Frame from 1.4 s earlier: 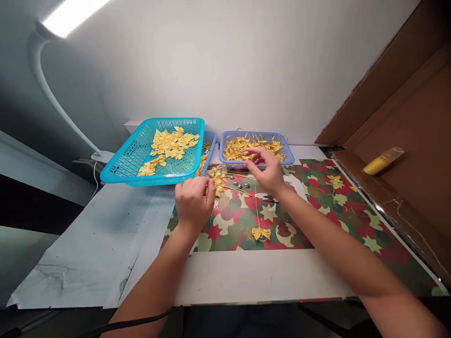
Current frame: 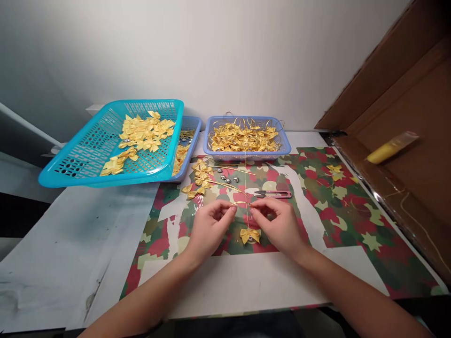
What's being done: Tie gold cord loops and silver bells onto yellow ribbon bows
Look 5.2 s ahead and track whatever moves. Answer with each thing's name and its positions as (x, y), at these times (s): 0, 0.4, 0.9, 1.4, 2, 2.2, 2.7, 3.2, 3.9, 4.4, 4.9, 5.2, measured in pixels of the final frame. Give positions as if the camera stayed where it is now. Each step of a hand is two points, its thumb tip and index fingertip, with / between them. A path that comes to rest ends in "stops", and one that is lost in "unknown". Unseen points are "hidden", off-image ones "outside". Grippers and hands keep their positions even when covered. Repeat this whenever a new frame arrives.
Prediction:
yellow ribbon bow with silver bell: (250, 236) (250, 236) (250, 236) (250, 236) (250, 236) (250, 236) (250, 236) (250, 236) (250, 234) (250, 231) (245, 222) (246, 221)
gold cord loop: (241, 204) (245, 208) (246, 218) (247, 219) (250, 223) (249, 225) (247, 228) (249, 229) (257, 226) (257, 234) (254, 229) (254, 230)
left hand: (237, 207)/(237, 214) (238, 211)/(237, 213) (239, 216)/(241, 217) (240, 218)/(242, 219) (245, 220)/(244, 218) (246, 220)/(245, 221) (244, 221)/(245, 224) (247, 223)/(246, 227) (246, 236)/(243, 231) (243, 233)/(243, 233) (250, 225)/(246, 224) (251, 225)/(243, 225)
right hand: (251, 208)/(248, 211) (255, 210)/(253, 212) (253, 214)/(252, 215) (252, 214)/(251, 215) (251, 214)/(251, 216) (251, 216)/(251, 218) (252, 224)/(249, 218) (255, 220)/(251, 228) (263, 227)/(264, 231) (262, 230)/(262, 239) (255, 222)/(254, 232) (256, 221)/(255, 231)

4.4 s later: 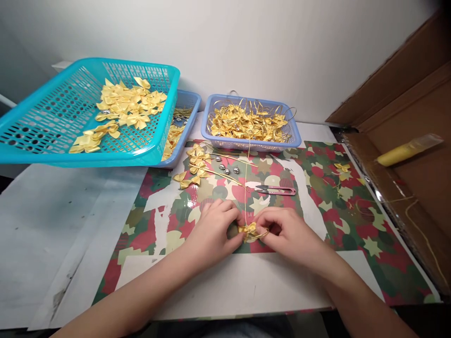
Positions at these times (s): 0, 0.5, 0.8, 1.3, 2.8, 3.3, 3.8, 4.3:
yellow ribbon bow with silver bell: (248, 230) (245, 220) (246, 220) (246, 221) (245, 217) (233, 212) (223, 200) (229, 206)
gold cord loop: (256, 234) (254, 230) (255, 232) (252, 232) (240, 221) (240, 212) hidden hidden
needle with yellow thread: (246, 183) (246, 183) (246, 183) (246, 183) (249, 178) (286, 223) (323, 203) (339, 197)
left hand: (240, 231)/(241, 231) (250, 224)/(245, 223) (251, 225)/(242, 224) (249, 224)/(240, 233) (241, 220)/(232, 232) (234, 210)/(228, 221) (224, 198)/(219, 208) (229, 203)/(221, 213)
right hand: (262, 230)/(262, 241) (256, 222)/(255, 233) (258, 221)/(256, 233) (258, 222)/(256, 233) (254, 220)/(255, 227) (329, 208)/(323, 219) (405, 191)/(401, 202) outside

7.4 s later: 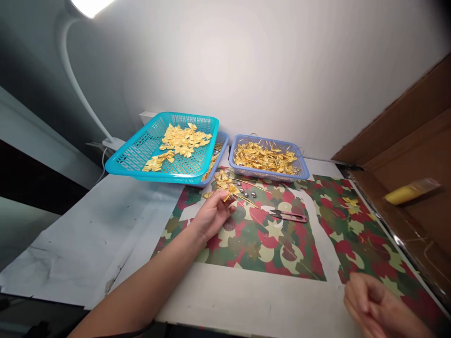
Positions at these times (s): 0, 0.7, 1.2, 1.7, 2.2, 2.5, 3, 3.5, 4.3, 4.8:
yellow ribbon bow with silver bell: (230, 195) (243, 232) (254, 223) (255, 222) (257, 224) (257, 226) (257, 229) (258, 231) (258, 228) (258, 225)
gold cord loop: hidden (227, 230) (241, 221) (245, 219) (249, 218) (247, 221) (244, 224) (244, 225) (249, 221) (255, 228)
needle with yellow thread: hidden (290, 218) (284, 206) (261, 230) (263, 231) (262, 232) hidden hidden hidden hidden
left hand: (230, 193)/(226, 195) (238, 230)/(229, 232) (252, 222)/(244, 225) (255, 219)/(249, 228) (257, 221)/(252, 229) (256, 223)/(251, 232) (256, 228)/(252, 235) (257, 231)/(253, 237) (258, 225)/(251, 236) (256, 227)/(252, 236)

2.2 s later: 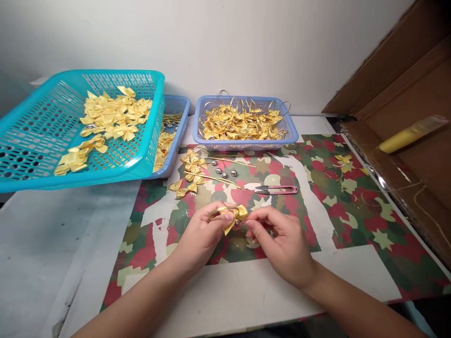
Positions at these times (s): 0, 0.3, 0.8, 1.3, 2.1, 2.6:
gold cord loop: (225, 210) (224, 213) (221, 217) (222, 218) (227, 213) (234, 220)
left hand: (235, 213)/(231, 224) (236, 214)/(230, 226) (237, 219)/(233, 229) (239, 222)/(234, 231) (239, 215)/(231, 230) (236, 218)/(233, 230)

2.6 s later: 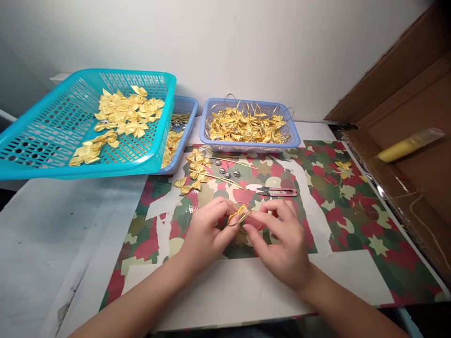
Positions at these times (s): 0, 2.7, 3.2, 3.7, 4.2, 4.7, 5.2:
yellow ribbon bow with silver bell: (240, 214) (231, 203) (234, 203) (235, 205) (241, 210) (243, 213) (243, 213)
gold cord loop: (236, 218) hidden hidden hidden hidden hidden (232, 209)
needle with yellow thread: hidden hidden hidden (273, 241) (262, 257) stops
left hand: (238, 216)/(234, 227) (236, 204)/(226, 211) (235, 201)/(225, 216) (237, 204)/(233, 206) (241, 212)/(238, 213) (241, 215)/(239, 217) (240, 217)/(239, 219)

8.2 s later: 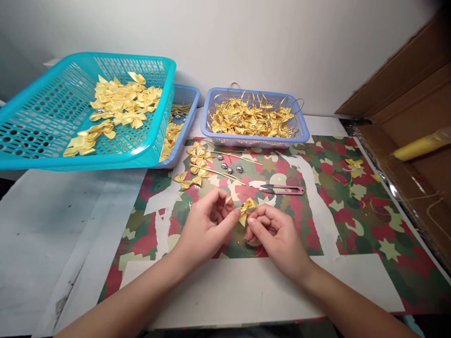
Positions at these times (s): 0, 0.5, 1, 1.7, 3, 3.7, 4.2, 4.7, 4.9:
gold cord loop: (232, 204) (232, 206) hidden hidden (234, 205) (237, 205) (238, 211) (237, 210) (233, 211)
left hand: (240, 208)/(232, 213) (245, 214)/(243, 214) (246, 211)/(242, 212) (247, 211)/(244, 211) (243, 213)/(245, 217) (238, 213)/(240, 220) (241, 217)/(240, 228) (250, 212)/(248, 223) (251, 213)/(248, 223)

